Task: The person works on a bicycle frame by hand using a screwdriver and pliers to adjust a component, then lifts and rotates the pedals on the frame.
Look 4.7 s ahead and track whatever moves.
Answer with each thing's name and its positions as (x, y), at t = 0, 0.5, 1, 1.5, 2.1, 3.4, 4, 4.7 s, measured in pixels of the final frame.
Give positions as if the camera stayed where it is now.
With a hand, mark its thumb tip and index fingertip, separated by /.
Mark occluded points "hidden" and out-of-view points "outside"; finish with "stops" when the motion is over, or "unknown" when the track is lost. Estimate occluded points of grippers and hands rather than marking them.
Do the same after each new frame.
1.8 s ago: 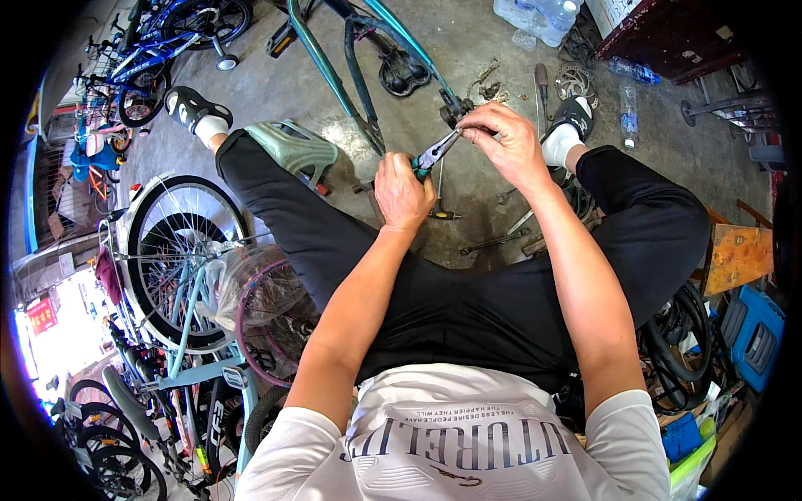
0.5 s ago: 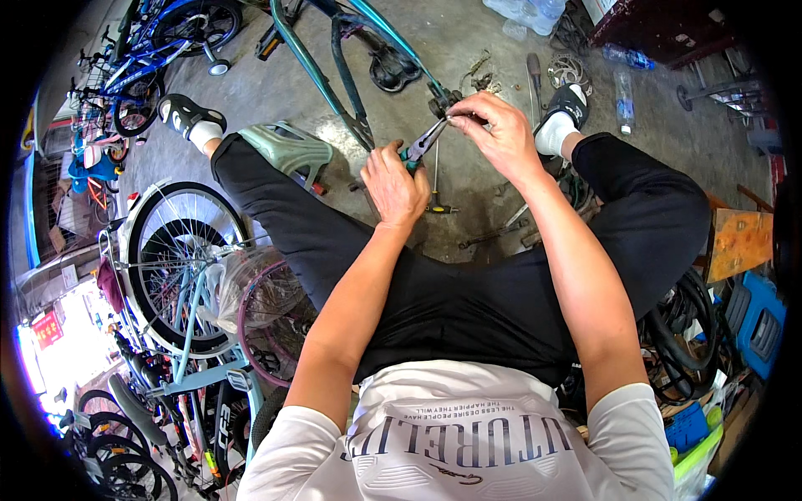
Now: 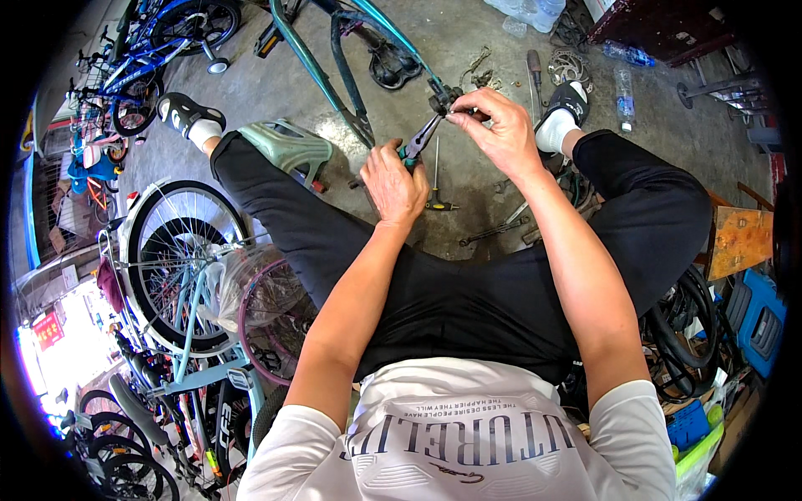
teal-handled needle-nose pliers: (412, 149) (411, 150) (417, 155) (445, 173) (456, 166) stops
thin bicycle brake cable: (449, 113) (448, 112) (450, 109) (455, 103) (465, 99) stops
left hand: (416, 165)/(398, 141) (417, 162)/(401, 142) (427, 166)/(411, 154) (449, 192)/(475, 179) (458, 181)/(485, 179) stops
right hand: (454, 117)/(456, 107) (452, 115)/(455, 106) (453, 115)/(458, 104) (458, 111)/(460, 100) (468, 105)/(462, 97) stops

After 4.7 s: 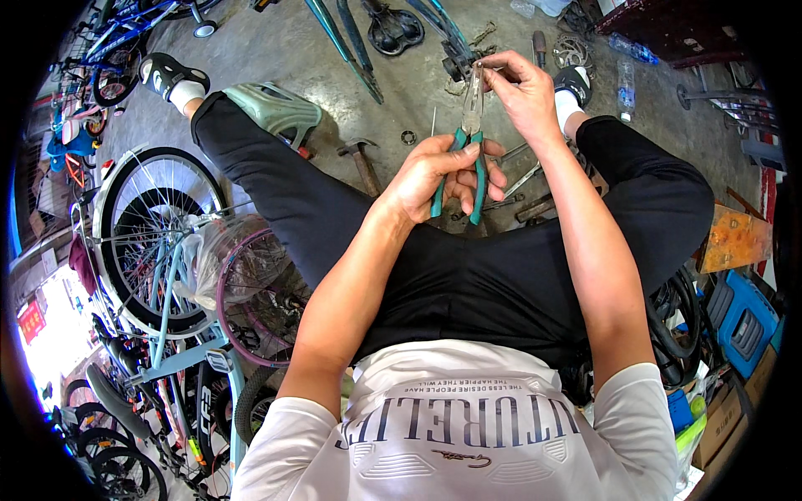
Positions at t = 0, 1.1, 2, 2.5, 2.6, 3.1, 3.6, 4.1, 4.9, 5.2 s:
teal-handled needle-nose pliers: (469, 130) (469, 130) (450, 134) (458, 134) (458, 133) (456, 127) (454, 125) (457, 125) (462, 136) (458, 133)
left hand: (475, 142)/(494, 151) (475, 139)/(494, 151) (464, 148)/(469, 148) (464, 148)/(485, 155) (463, 148)/(483, 155) (459, 139)/(479, 149) (458, 136)/(478, 150) (464, 129)/(481, 150) (466, 143)/(486, 160) (462, 139)/(483, 156)

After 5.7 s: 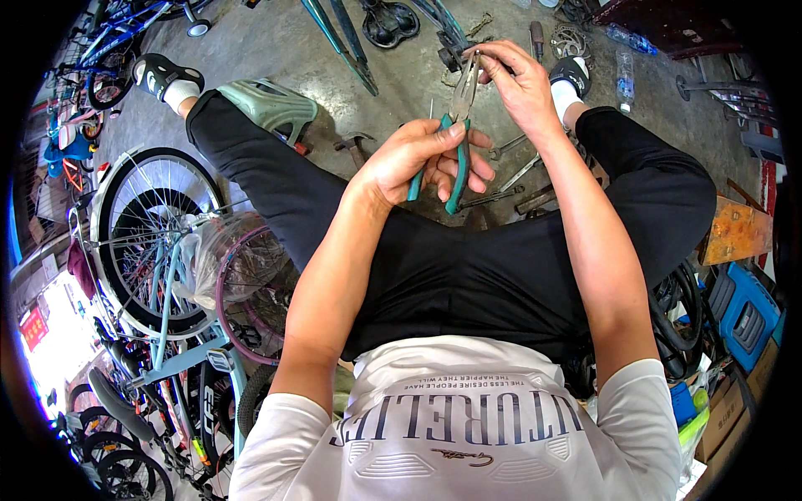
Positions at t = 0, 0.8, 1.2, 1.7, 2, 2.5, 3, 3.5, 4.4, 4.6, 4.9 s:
teal-handled needle-nose pliers: (457, 119) (451, 147) (447, 148) (414, 150) (405, 154) (401, 159) (409, 161) (410, 160) (422, 158) (424, 153) (422, 145)
left hand: (459, 121)/(484, 144) (453, 152)/(474, 164) (459, 153)/(462, 165) (424, 152)/(425, 163) (413, 162)/(414, 172) (408, 167)/(405, 177) (418, 169)/(415, 187) (419, 167)/(418, 188) (427, 167)/(415, 173) (432, 160)/(421, 168) (429, 151)/(417, 159)
right hand: (481, 59)/(469, 52) (492, 49)/(485, 41) (525, 43)/(528, 37) (609, 6)/(611, 10) unknown

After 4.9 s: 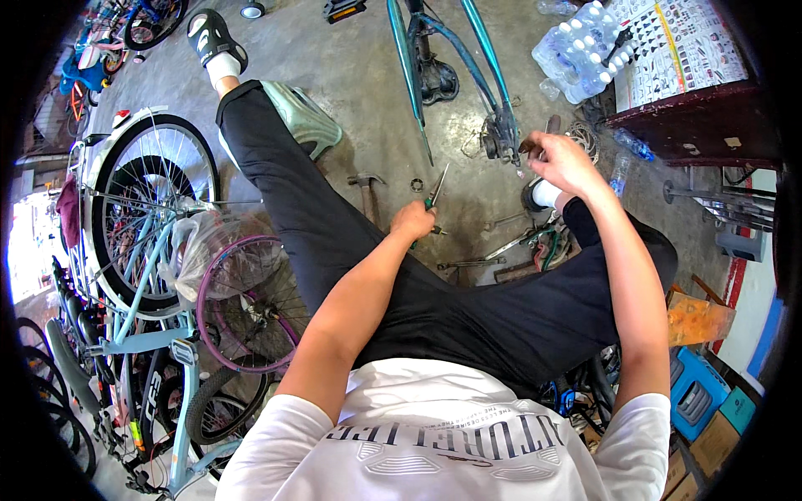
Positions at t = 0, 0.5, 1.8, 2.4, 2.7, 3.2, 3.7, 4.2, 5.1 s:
teal-handled needle-nose pliers: (429, 203) (431, 209) (416, 223) (410, 228) (408, 231) (405, 238) (410, 237) stops
thin bicycle brake cable: hidden hidden (499, 152) (477, 146) (473, 121) (458, 107) (463, 101) (463, 98) (474, 104)
left hand: (434, 210)/(420, 214) (437, 219)/(425, 220) (419, 229)/(405, 230) (413, 238)/(398, 234) (412, 240)/(395, 237) (408, 247)/(393, 246) (412, 246)/(397, 245) stops
right hand: (530, 164)/(528, 148) (500, 165)/(508, 158) (508, 150)/(499, 155) (478, 160)/(479, 155) (512, 127)/(494, 138) (462, 123)/(455, 130) (466, 117)/(459, 125) (463, 115)/(458, 120) (479, 105)/(467, 115)

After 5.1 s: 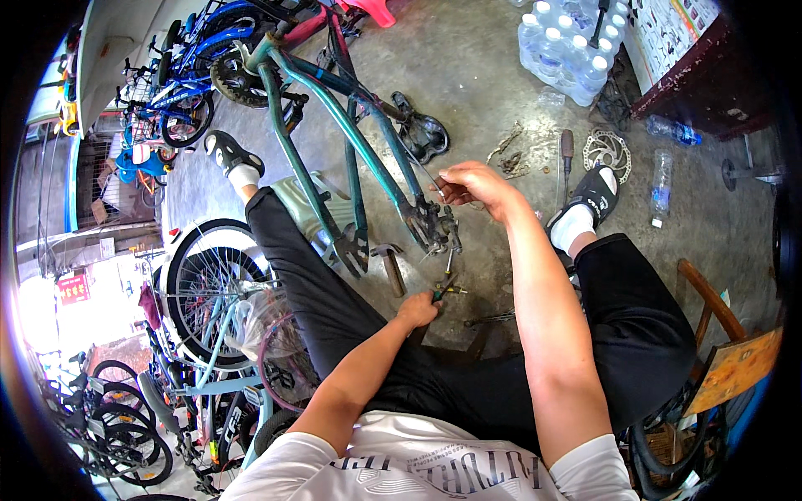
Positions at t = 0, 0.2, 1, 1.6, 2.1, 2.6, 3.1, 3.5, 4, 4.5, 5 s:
teal-handled needle-nose pliers: (439, 293) (439, 294) (441, 292) (437, 295) (446, 291) (456, 272) (458, 252) (476, 241) stops
thin bicycle brake cable: (429, 177) (423, 173) (428, 171) (444, 151) (453, 157) (476, 197) (445, 194) (445, 194) (440, 178) (436, 164) (438, 168)
left hand: (441, 302)/(430, 301) (442, 303)/(431, 301) (443, 302)/(432, 300) (440, 303)/(430, 302) (448, 301)/(440, 299) (457, 288)/(448, 284) (457, 267)/(456, 275) (470, 294)/(461, 289) (378, 245)/(382, 226) (429, 105)/(415, 110) (430, 104)/(419, 102)
right hand: (441, 172)/(434, 185) (433, 184)/(433, 194) (437, 184)/(438, 193) (456, 152)/(465, 161) (470, 166)/(478, 164) (487, 203)/(487, 207) (543, 193)/(545, 186) (509, 202)/(522, 189) (468, 199)/(480, 184) (483, 212)/(498, 200) (467, 235)/(495, 223)

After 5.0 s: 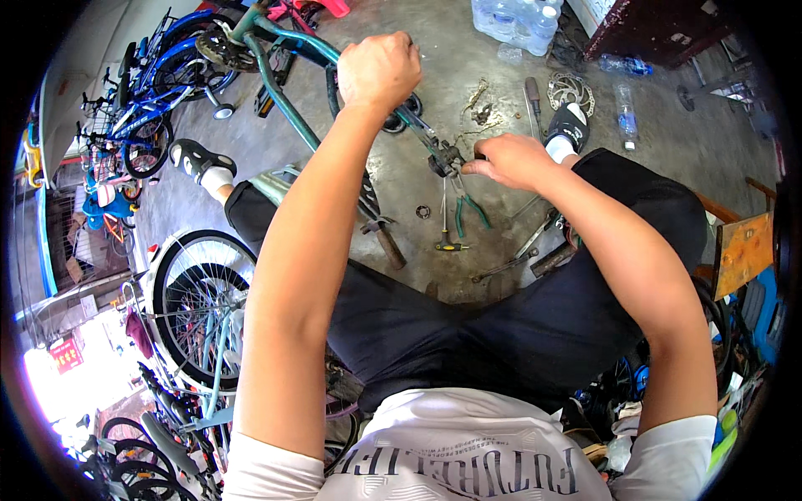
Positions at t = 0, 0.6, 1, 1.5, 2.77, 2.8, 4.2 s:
right hand: (466, 169)/(488, 157) (468, 181)/(488, 156) (472, 182)/(481, 147) (478, 175)/(488, 139) (476, 179)/(480, 142) (477, 180)/(481, 143) (474, 176)/(493, 143)

